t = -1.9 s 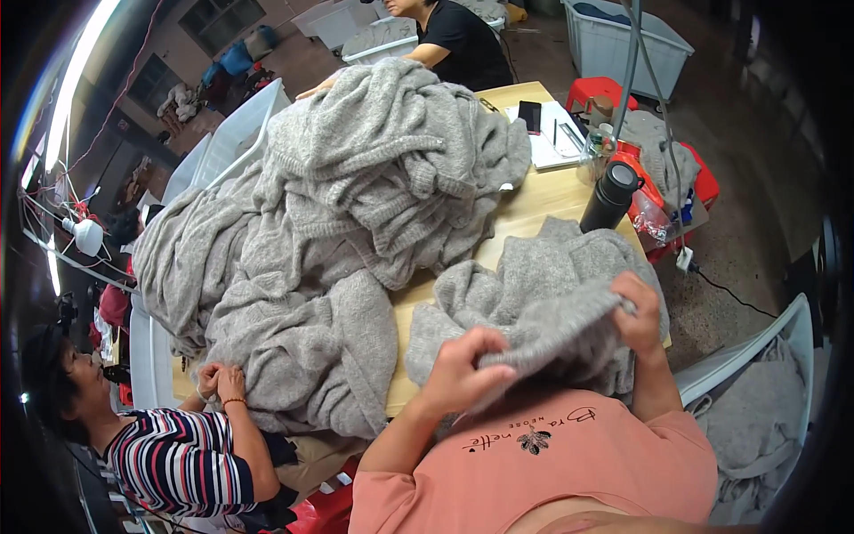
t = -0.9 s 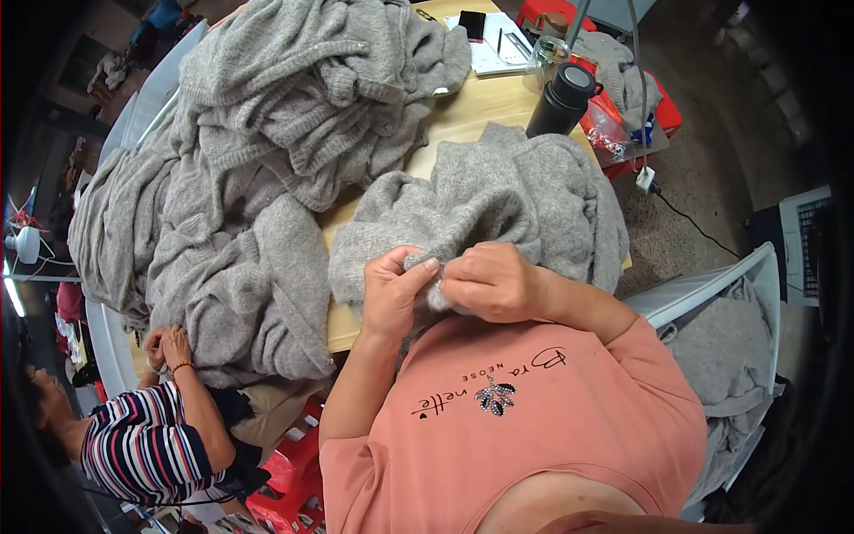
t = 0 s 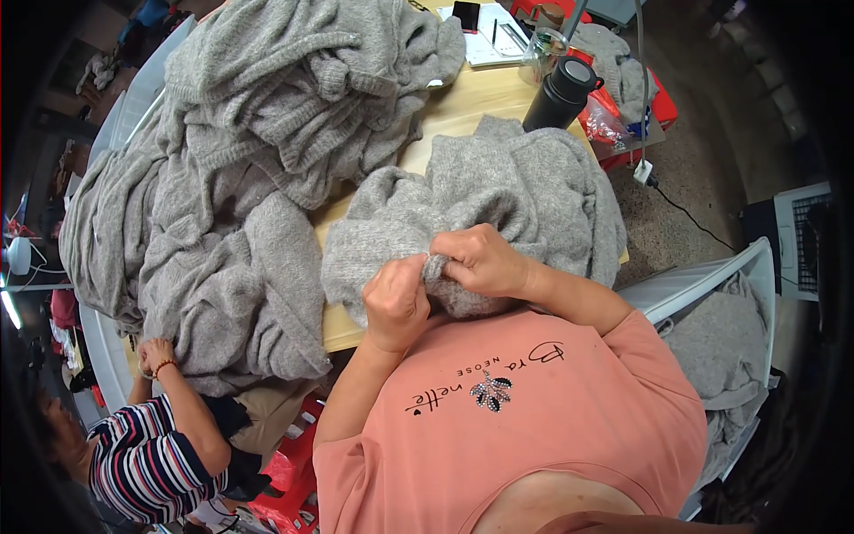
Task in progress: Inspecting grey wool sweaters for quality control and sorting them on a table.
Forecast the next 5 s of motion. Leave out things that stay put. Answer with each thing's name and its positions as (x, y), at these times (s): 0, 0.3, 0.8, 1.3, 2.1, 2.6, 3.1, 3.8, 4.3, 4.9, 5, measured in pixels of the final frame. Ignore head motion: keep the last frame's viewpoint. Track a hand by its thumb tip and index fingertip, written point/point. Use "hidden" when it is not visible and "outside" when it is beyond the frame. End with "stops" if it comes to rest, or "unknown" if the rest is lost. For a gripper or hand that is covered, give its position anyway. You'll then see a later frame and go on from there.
grey wool buttoned cardigan: (427, 230) (426, 227) (437, 233) (429, 229) (451, 231) (452, 229) (450, 221) (439, 215) stops
left hand: (409, 277)/(424, 255) (413, 280)/(423, 260) (444, 279)/(443, 276) (431, 263)/(432, 258) (378, 259)/(383, 252) (371, 264)/(375, 256) (450, 260)/(453, 263) (436, 274)/(436, 261) (433, 263)/(432, 263) (432, 270)/(433, 267) (434, 273)/(437, 270)
right hand: (449, 266)/(440, 257) (444, 261)/(438, 253) (493, 222)/(481, 211) (480, 237)/(471, 221) (480, 268)/(480, 250) (494, 243)/(487, 233) (486, 314)/(474, 307) (455, 275)/(450, 264) (458, 267)/(455, 257) (458, 268)/(446, 262) (459, 268)/(448, 265)

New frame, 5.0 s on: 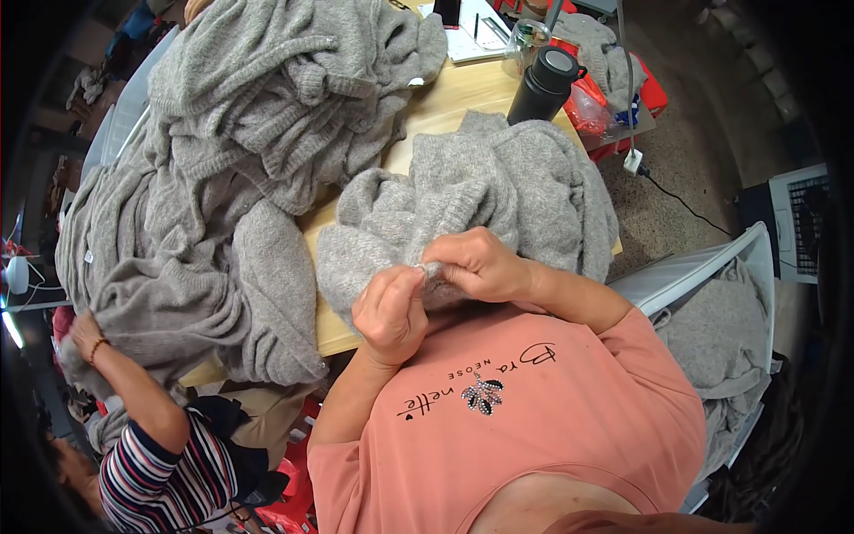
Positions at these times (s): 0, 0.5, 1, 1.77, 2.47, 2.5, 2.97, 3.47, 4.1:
grey wool buttoned cardigan: (418, 216) (416, 216) (413, 214) (421, 221) (439, 233) (442, 234) (423, 223) (418, 225) (430, 219)
left hand: (415, 274)/(417, 271) (411, 270)/(414, 262) (426, 267)/(423, 263) (441, 282)/(440, 283) (374, 265)/(369, 266) (374, 268)/(371, 269) (447, 261)/(447, 273) (431, 281)/(433, 271) (427, 285)/(428, 276)
right hand: (441, 268)/(430, 265) (433, 258)/(442, 256) (461, 251)/(450, 236) (442, 266)/(447, 263) (504, 226)/(495, 211) (519, 223)/(512, 206) (462, 294)/(456, 293) (448, 281)/(452, 282) (446, 280)/(436, 275)

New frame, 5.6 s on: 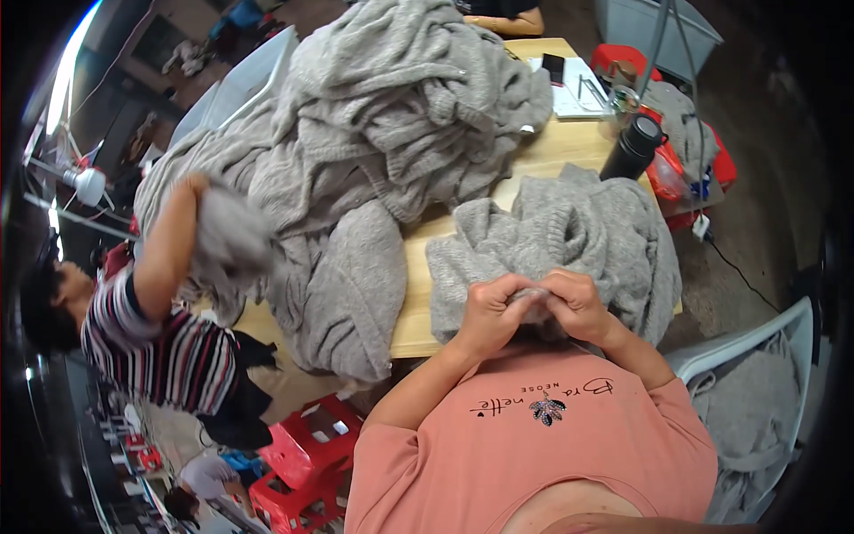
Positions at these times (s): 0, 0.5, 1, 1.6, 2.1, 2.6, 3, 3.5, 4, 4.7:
grey wool buttoned cardigan: (514, 254) (510, 256) (519, 259) (539, 252) (523, 241) (519, 238) (519, 239) (518, 241) (516, 243) (535, 271)
left hand: (531, 292)/(532, 290) (532, 302)/(529, 301) (493, 278)/(499, 271) (473, 264)/(482, 255) (521, 285)/(525, 284) (517, 289)/(521, 280) (505, 298)/(509, 287) (497, 285)/(505, 279) (499, 304)/(506, 299) (521, 257)/(517, 236)
right hand: (545, 301)/(540, 293) (541, 293)/(541, 290) (552, 288)/(555, 278) (621, 277)/(609, 251) (545, 295)/(541, 290) (534, 286)/(531, 280) (527, 293)/(523, 287) (524, 290)/(524, 286) (538, 288)/(538, 279) (577, 325)/(588, 303)

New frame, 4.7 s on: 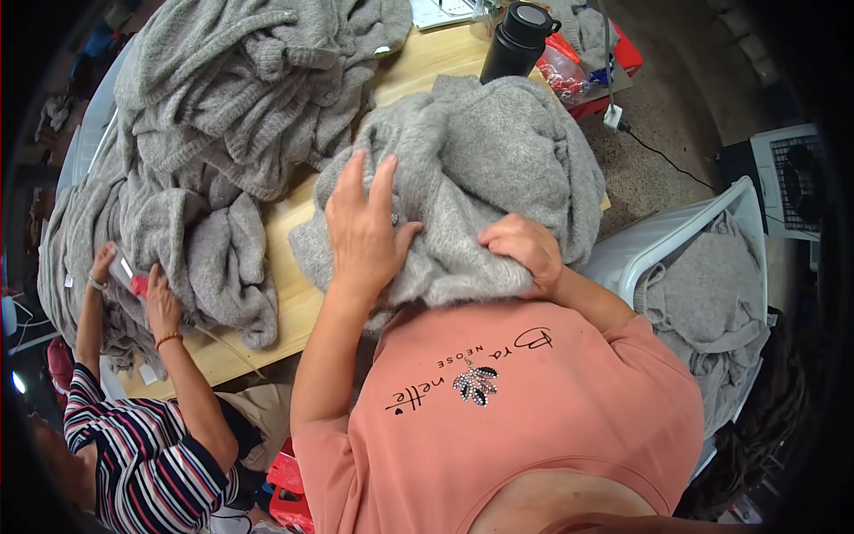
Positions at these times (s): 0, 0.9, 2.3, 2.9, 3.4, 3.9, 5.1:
grey wool buttoned cardigan: (420, 214) (367, 224) (725, 307) (677, 286) stops
grey wool buttoned cardigan: (523, 154) (523, 154) (523, 154) (534, 196) (421, 230) (484, 205) (485, 189)
left hand: (397, 204)/(383, 183) (340, 40)/(370, 78) (689, 338)/(692, 319) (454, 272)/(444, 247) (332, 246)/(355, 228) (333, 264)/(317, 250) (103, 174)/(94, 157)
right hand: (488, 271)/(494, 242) (363, 237)/(368, 162) (712, 386)/(730, 387) (539, 220)/(549, 188) (387, 326)/(369, 315) (461, 215)/(444, 204) (553, 200)/(557, 176)

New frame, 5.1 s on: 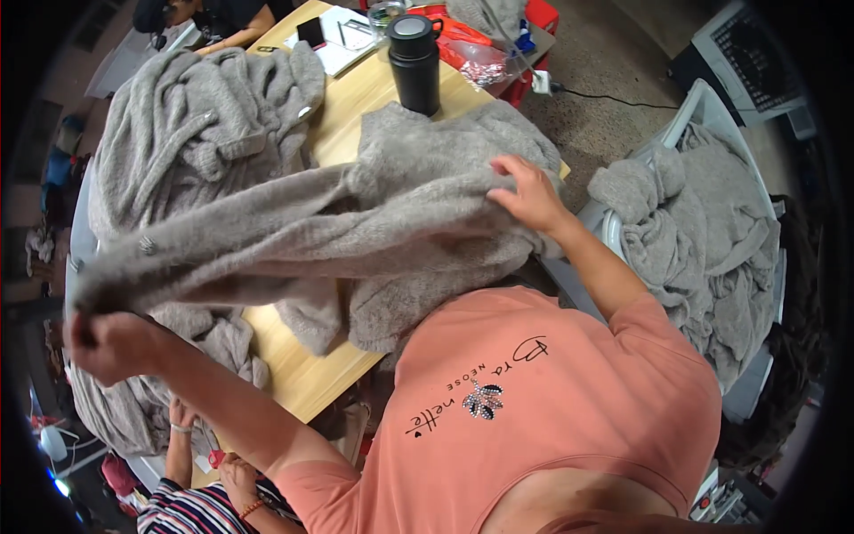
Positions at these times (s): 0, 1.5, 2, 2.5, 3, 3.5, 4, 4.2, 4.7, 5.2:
grey wool buttoned cardigan: (400, 220) (297, 340) (435, 163) (405, 205) (394, 215) (387, 193) (367, 217) (381, 204) (369, 209) (361, 220)
left hand: (107, 310)/(96, 300) (142, 499)/(133, 498) (271, 302)/(277, 275) (362, 248)/(378, 240) (293, 283)/(308, 256) (395, 274)/(390, 266) (183, 380)/(184, 364) (284, 322)/(273, 300) (394, 296)/(391, 289) (367, 294)/(371, 288)
right hand: (499, 192)/(495, 167) (365, 183)/(339, 179) (573, 170)/(593, 147) (410, 264)/(392, 244) (419, 267)/(416, 253) (394, 271)/(385, 278) (443, 193)/(454, 167) (469, 247)/(461, 239) (390, 298)/(374, 282) (381, 283)/(384, 279)

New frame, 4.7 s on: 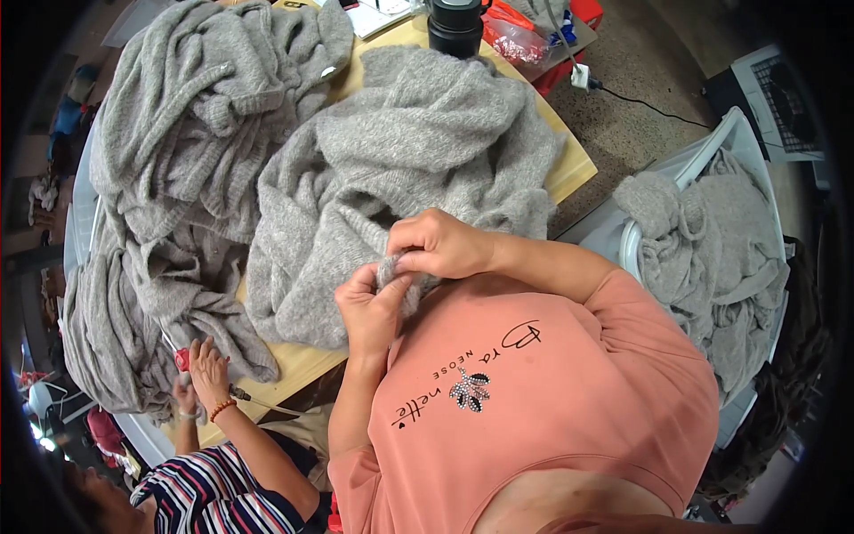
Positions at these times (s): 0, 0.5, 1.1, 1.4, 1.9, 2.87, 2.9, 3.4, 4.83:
grey wool buttoned cardigan: (394, 187) (385, 196) stops
left hand: (404, 278)/(403, 271) (376, 273)/(381, 267) (333, 276)/(329, 261) (349, 269)/(346, 254) (355, 271)/(351, 258) (375, 268)/(371, 257) (378, 267)/(374, 257) (386, 265)/(386, 262) (392, 282)/(398, 268)
right hand: (401, 281)/(386, 263) (393, 264)/(396, 259) (447, 239)/(440, 232) (438, 245)/(435, 236) (433, 236)/(432, 230) (434, 269)/(417, 271) (432, 277)/(416, 278) (425, 281)/(410, 281) (420, 275)/(413, 267)

